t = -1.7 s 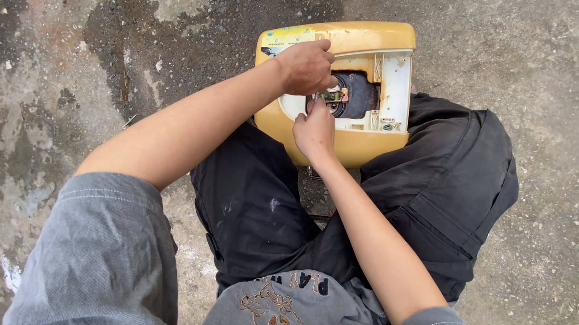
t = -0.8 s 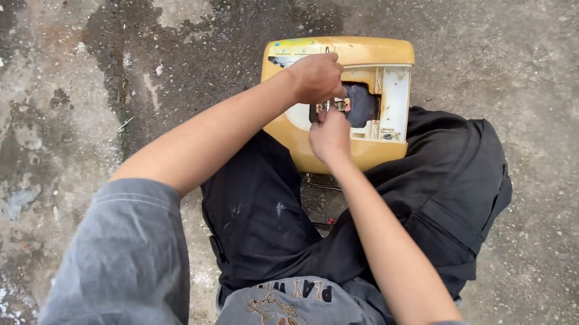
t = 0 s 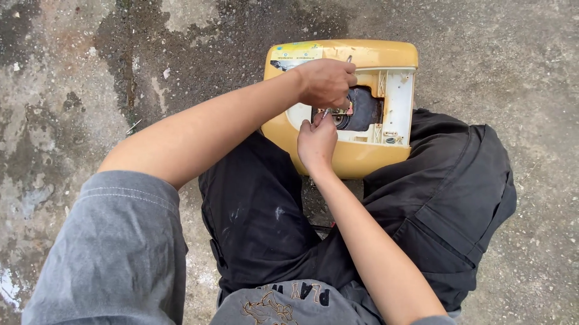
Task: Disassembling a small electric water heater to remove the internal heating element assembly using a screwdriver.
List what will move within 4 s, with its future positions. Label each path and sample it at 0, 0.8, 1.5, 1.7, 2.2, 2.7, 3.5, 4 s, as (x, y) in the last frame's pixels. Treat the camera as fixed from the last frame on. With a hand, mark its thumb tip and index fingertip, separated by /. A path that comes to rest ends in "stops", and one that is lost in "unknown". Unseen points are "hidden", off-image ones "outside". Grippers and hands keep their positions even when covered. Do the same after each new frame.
metal T-handle socket wrench: (337, 88) (311, 81) (337, 104) (348, 105) (331, 92) (325, 90) (325, 92) (322, 94)
left hand: (332, 95)/(324, 95) (314, 89)/(309, 87) (324, 100)/(322, 105) (336, 99)/(333, 103) (334, 96)/(326, 96) (328, 94)/(317, 97) stops
right hand: (307, 122)/(312, 124) (295, 115)/(299, 113) (351, 120)/(347, 127) (365, 118)/(362, 126) (316, 127)/(318, 129) (309, 125)/(312, 128) (305, 125)/(308, 130) (321, 125)/(323, 128)

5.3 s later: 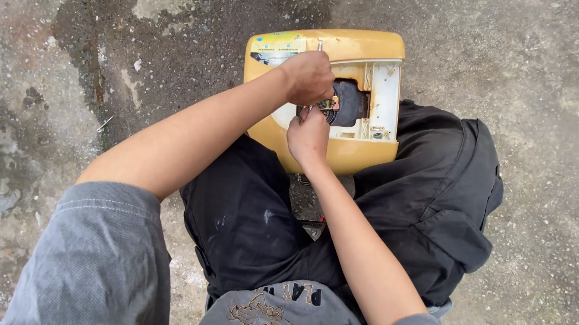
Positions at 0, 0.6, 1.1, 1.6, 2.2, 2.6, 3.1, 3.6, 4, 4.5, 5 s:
metal T-handle socket wrench: (314, 81) (328, 91) (300, 83) (297, 86) (328, 94) (306, 85) (302, 85) (300, 89) (289, 88) (283, 95) (298, 82)
left hand: (316, 84)/(303, 88) (322, 84)/(315, 87) (304, 88)/(296, 91) (303, 86)/(288, 88) (311, 94)/(307, 95) (313, 82)/(301, 87) (306, 89)/(292, 91) (305, 86)/(294, 90) (295, 91)/(284, 93) (290, 99)/(282, 98) (301, 88)/(283, 90)
right hand: (300, 120)/(302, 120) (330, 117)/(330, 119) (306, 119)/(307, 121) (282, 118)/(285, 116) (343, 105)/(338, 109) (306, 121)/(306, 124) (291, 121)/(294, 121) (302, 124)/(300, 117) (287, 121)/(291, 121) (296, 128)/(300, 119) (266, 118)/(285, 111)

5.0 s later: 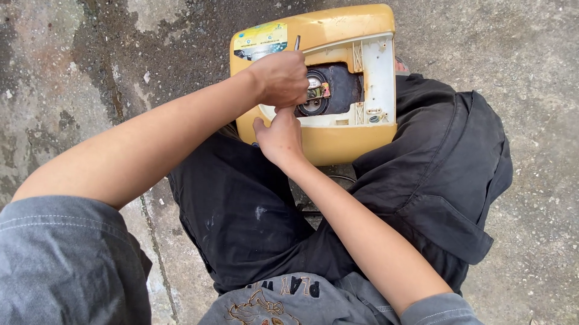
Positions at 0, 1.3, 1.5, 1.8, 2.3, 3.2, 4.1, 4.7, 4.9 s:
metal T-handle socket wrench: (289, 79) (282, 82) (280, 88) (276, 100) (268, 77) (281, 93) (280, 82) (277, 92) (276, 93)
left hand: (293, 86)/(274, 90) (289, 85)/(277, 85) (285, 88)/(275, 88) (285, 100)/(277, 105) (274, 87)/(262, 88) (284, 93)/(274, 94) (278, 93)/(263, 95) (282, 92)/(271, 94) (278, 92)/(270, 94)
right hand: (259, 120)/(279, 111) (265, 116)/(278, 109) (288, 114)/(291, 110) (296, 103)/(292, 106) (249, 129)/(275, 113) (300, 109)/(298, 110) (246, 128)/(272, 113) (296, 105)/(295, 108) (294, 104)/(293, 104)

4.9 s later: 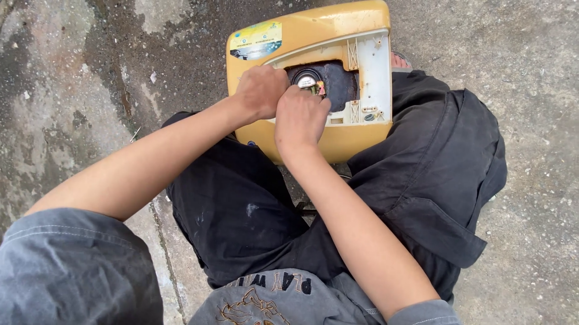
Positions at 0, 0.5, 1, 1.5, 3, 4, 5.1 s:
metal T-handle socket wrench: (279, 92) (272, 81) (272, 82) (279, 79) (277, 80) (312, 84) (327, 83)
left hand: (280, 91)/(272, 93) (274, 93)/(265, 94) (277, 93)/(268, 92) (285, 84)/(275, 83) (279, 91)/(265, 94) (319, 89)/(314, 85) (315, 85)/(313, 87)
right hand: (296, 102)/(295, 102) (246, 131)/(269, 117) (249, 130)/(272, 118) (277, 116)/(291, 104) (247, 125)/(270, 112) (340, 97)/(343, 98) (344, 82)/(343, 86)

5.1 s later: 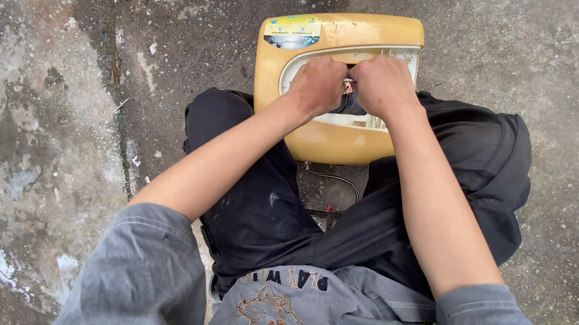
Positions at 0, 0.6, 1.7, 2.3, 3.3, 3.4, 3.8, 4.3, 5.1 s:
metal T-handle socket wrench: (347, 80) (275, 36) (297, 49) (329, 64) (341, 71) (340, 68) (341, 72) (330, 79) (326, 77)
left hand: (335, 80)/(332, 81) (270, 39)/(268, 46) (293, 49)/(288, 56) (316, 64)/(314, 59) (341, 67)/(327, 66) (339, 66)/(325, 66) (326, 68)/(326, 66) (329, 70)/(325, 75) (326, 70)/(312, 72)
right hand: (365, 82)/(363, 86) (353, 95)/(358, 68) (357, 91)/(354, 81) (344, 98)/(341, 83) (345, 86)/(343, 71) (345, 80)/(342, 70) (343, 92)/(339, 78) (342, 92)/(345, 80) (336, 91)/(340, 83)

